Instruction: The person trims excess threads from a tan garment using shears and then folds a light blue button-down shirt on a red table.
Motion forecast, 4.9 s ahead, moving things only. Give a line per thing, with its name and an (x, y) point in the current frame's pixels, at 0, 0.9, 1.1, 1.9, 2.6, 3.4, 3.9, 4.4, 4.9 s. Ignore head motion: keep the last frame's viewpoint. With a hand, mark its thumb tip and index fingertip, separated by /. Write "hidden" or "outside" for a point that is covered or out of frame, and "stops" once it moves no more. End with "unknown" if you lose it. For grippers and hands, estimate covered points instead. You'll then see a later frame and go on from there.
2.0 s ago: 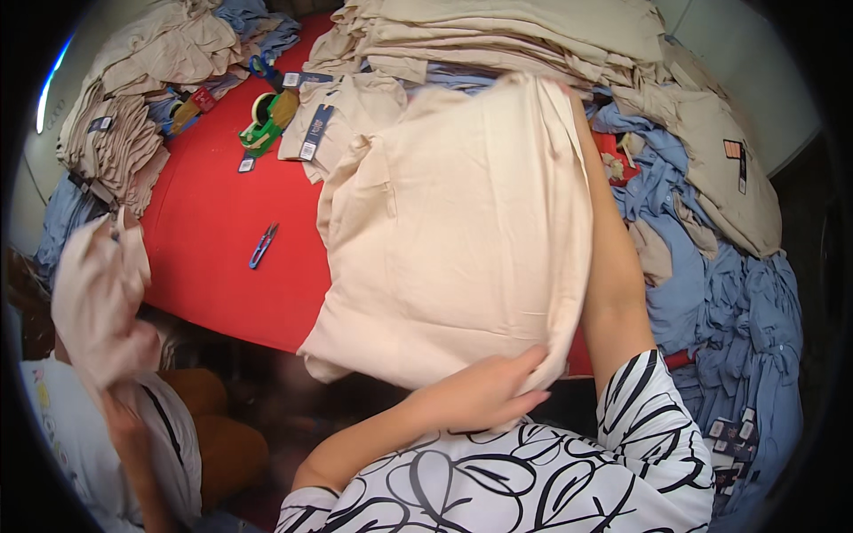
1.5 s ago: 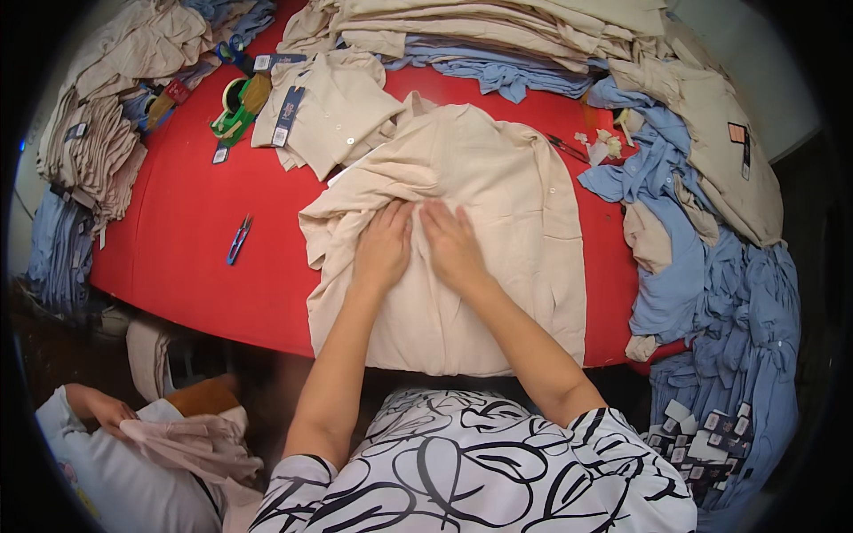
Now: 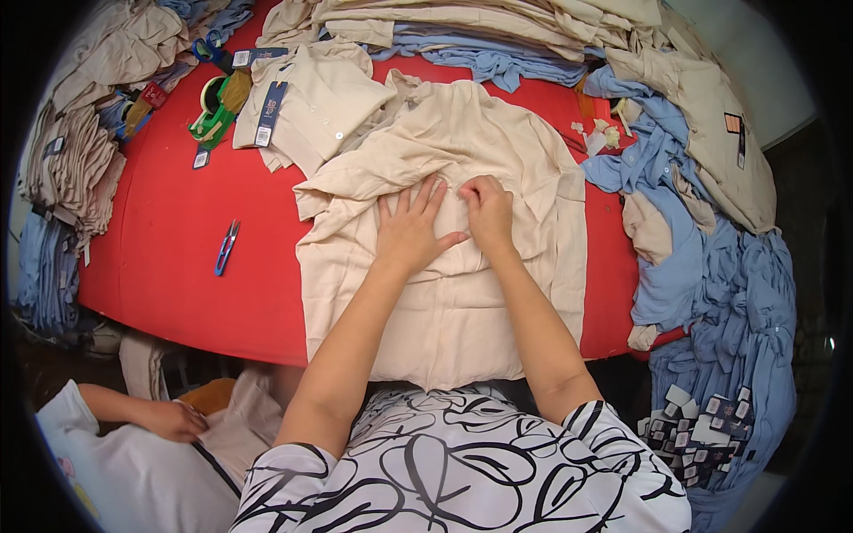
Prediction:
tan button-down shirt: (446, 240) (450, 217) (445, 216) (450, 216) (449, 210) (445, 219) stops
red and black thread snips: (571, 140) (571, 140) (571, 140) (571, 140) (569, 124) (460, 181) (464, 162) (473, 145) (470, 167)
right hand: (464, 190)/(467, 188) (482, 182)/(481, 174) (466, 189)/(470, 184) (467, 190)/(474, 185) (569, 131)/(571, 122) (453, 188)/(457, 183) (454, 170)/(454, 160) (459, 152)/(463, 156) (455, 187)/(471, 171)

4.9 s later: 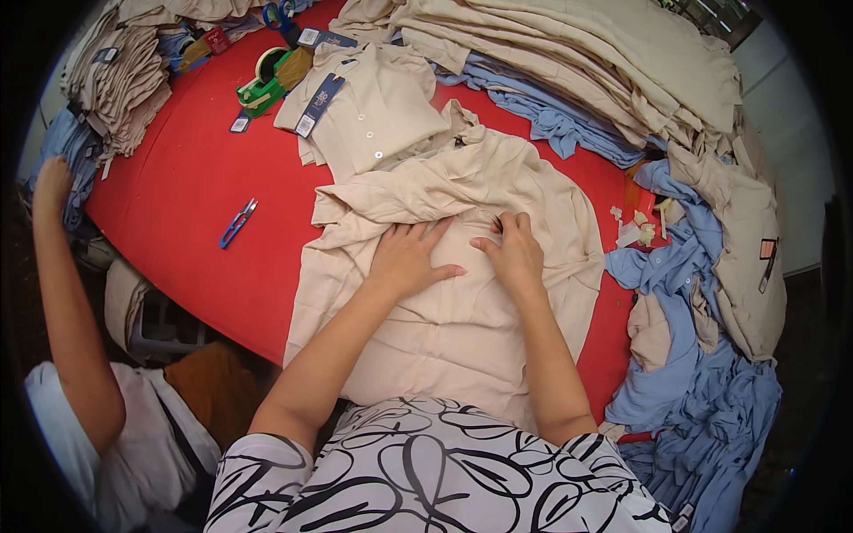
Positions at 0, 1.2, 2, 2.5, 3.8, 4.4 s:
tan button-down shirt: (453, 266) (441, 276) (438, 299) (450, 288) (454, 272) (446, 267)
red and black thread snips: (498, 225) (598, 220) stops
left hand: (461, 272)/(449, 214) (424, 266)/(430, 238) (387, 335)/(397, 311) (400, 387)/(434, 367) (415, 327)/(421, 301) (430, 219)/(451, 217)
right hand: (478, 238)/(498, 227) (476, 303)/(491, 269) (456, 400)/(461, 385) (473, 392)/(476, 389) (478, 327)/(470, 306) (506, 244)/(488, 222)

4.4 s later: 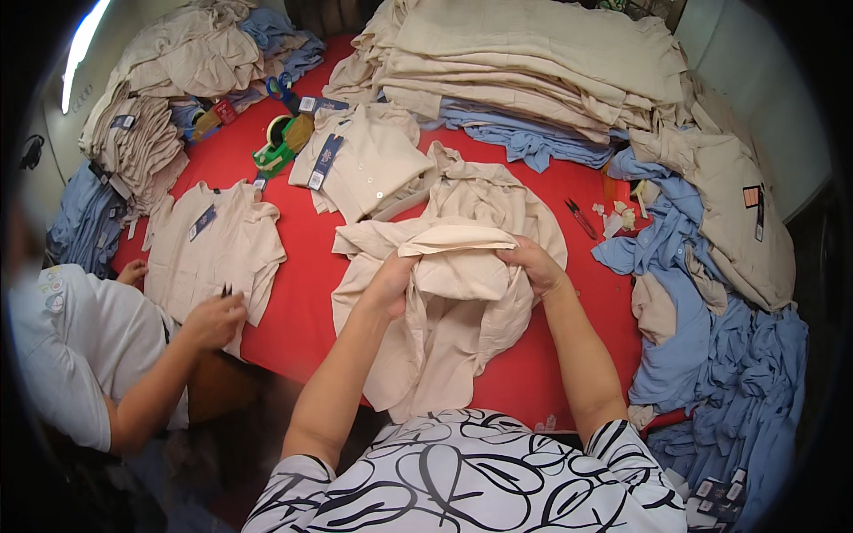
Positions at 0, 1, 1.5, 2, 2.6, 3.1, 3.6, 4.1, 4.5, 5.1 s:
tan button-down shirt: (446, 280) (453, 265) (455, 271) (453, 271) (450, 275) (465, 277) (475, 301) (474, 299) (477, 297) (488, 287)
left hand: (426, 240)/(445, 238) (426, 222)/(457, 231) (420, 219)/(447, 222) (423, 226)/(453, 230) (417, 226)/(445, 226) (441, 270)/(453, 244) (460, 406)/(482, 376) (460, 364)/(456, 320) (449, 359)/(449, 306) (447, 338)/(449, 309)
right hand: (494, 250)/(477, 237) (473, 254)/(474, 239) (506, 234)/(502, 228) (492, 238)/(491, 234) (496, 238)/(497, 228) (557, 254)/(555, 245) (529, 365)/(522, 355) (489, 345)/(498, 316) (508, 350)/(529, 318) (657, 219)/(653, 218)

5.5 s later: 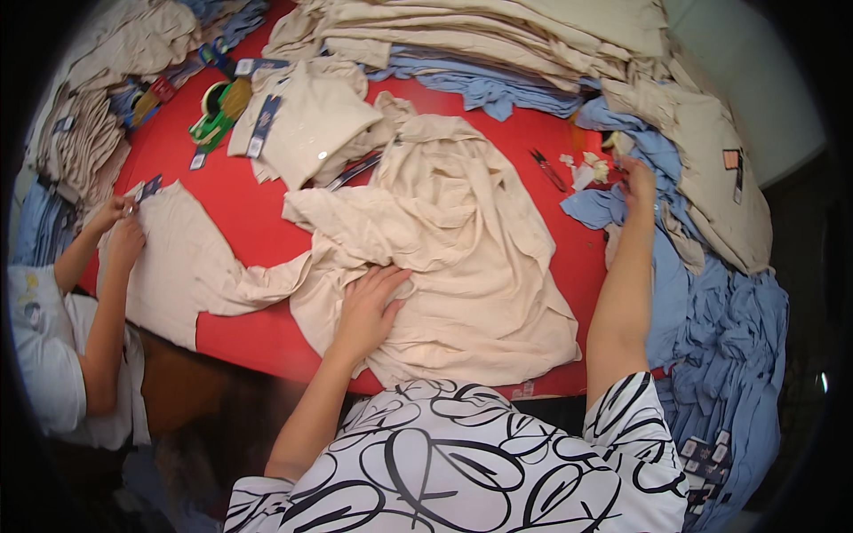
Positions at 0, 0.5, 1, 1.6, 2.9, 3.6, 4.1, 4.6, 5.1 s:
tan button-down shirt: (440, 260) (434, 265) (432, 260) (426, 260) (420, 259) (430, 263) (433, 265) (458, 350) outside
left hand: (401, 304)/(406, 273) (405, 303)/(403, 283) (400, 295)/(391, 293) (415, 315)/(417, 265) (397, 300)/(409, 261) (421, 279)/(405, 255) (409, 291)/(388, 280) outside/(481, 513) unknown
right hand: (621, 155)/(617, 155) (628, 178)/(634, 170) (447, 276)/(449, 264) (442, 295)/(443, 288) (420, 288)/(428, 289) (439, 324)/(423, 300) (547, 280)/(543, 265) (428, 324)/(428, 310) (325, 373)/(317, 363)

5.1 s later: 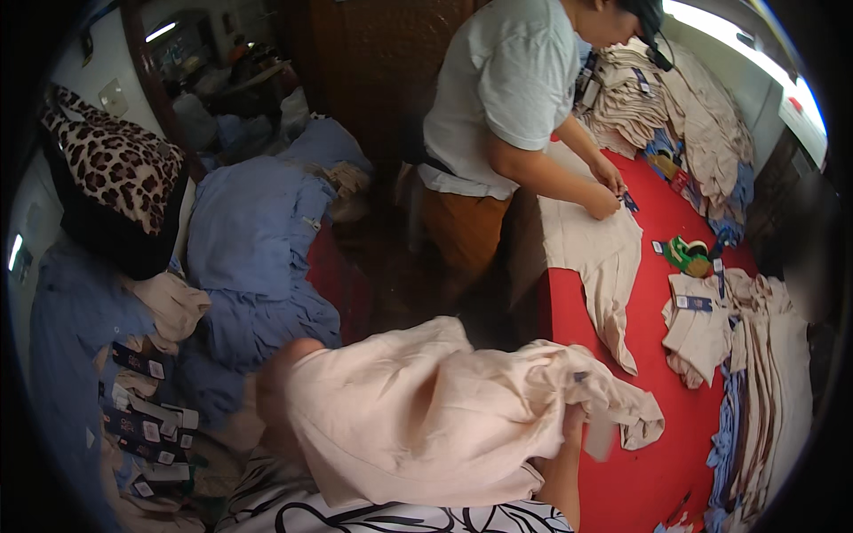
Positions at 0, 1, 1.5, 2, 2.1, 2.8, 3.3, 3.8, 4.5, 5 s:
tan button-down shirt: (440, 406) (387, 268) (391, 340) (409, 336) (406, 333) (411, 332) (411, 333) (409, 337) (402, 289) (370, 234)
left hand: (326, 396)/(370, 365) (295, 267)/(292, 274) (347, 349)/(344, 352) (354, 348)/(352, 351) (351, 349)/(349, 352) (354, 349)/(349, 354) (353, 348)/(348, 352) (352, 351)/(348, 356) (358, 258)/(354, 264) (344, 207)/(339, 215)
right hand: (559, 386)/(556, 377) (490, 255)/(490, 256) (455, 337)/(469, 340) (474, 323)/(482, 327) (473, 323)/(482, 326) (473, 324)/(479, 326) (475, 323)/(479, 326) (473, 325)/(478, 328) (444, 288)/(450, 291) (414, 245)/(421, 246)

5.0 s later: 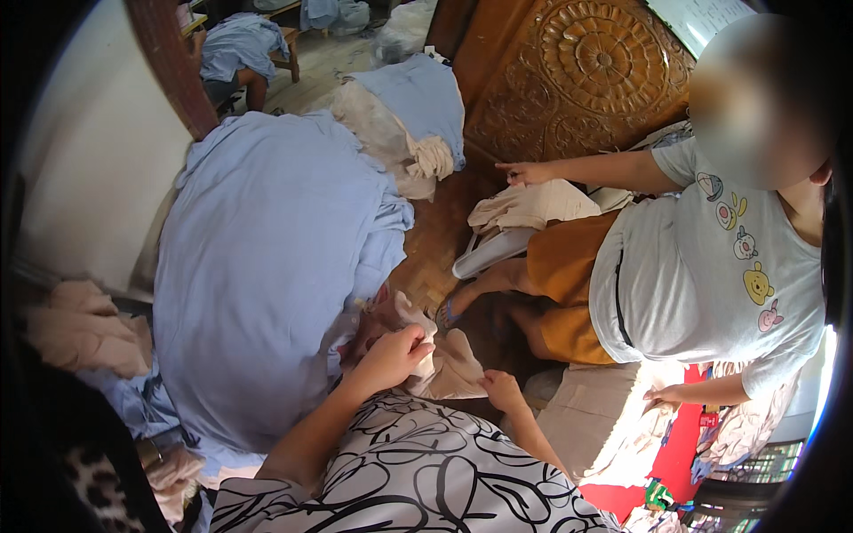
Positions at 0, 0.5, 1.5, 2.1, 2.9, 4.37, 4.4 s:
tan button-down shirt: (440, 362) (481, 331) (484, 302) (464, 320) (457, 321) (477, 515) (473, 514)
left hand: (432, 347)/(417, 346) (402, 325)/(393, 315) (387, 300)/(384, 298) (390, 298)/(386, 297) (391, 302)/(386, 301) (441, 419)/(437, 417) (441, 422)/(438, 420)
right hand: (479, 381)/(484, 380) (547, 425)/(541, 398) (685, 461)/(540, 433) (681, 424)/(602, 414) (615, 414)/(572, 399) outside outside

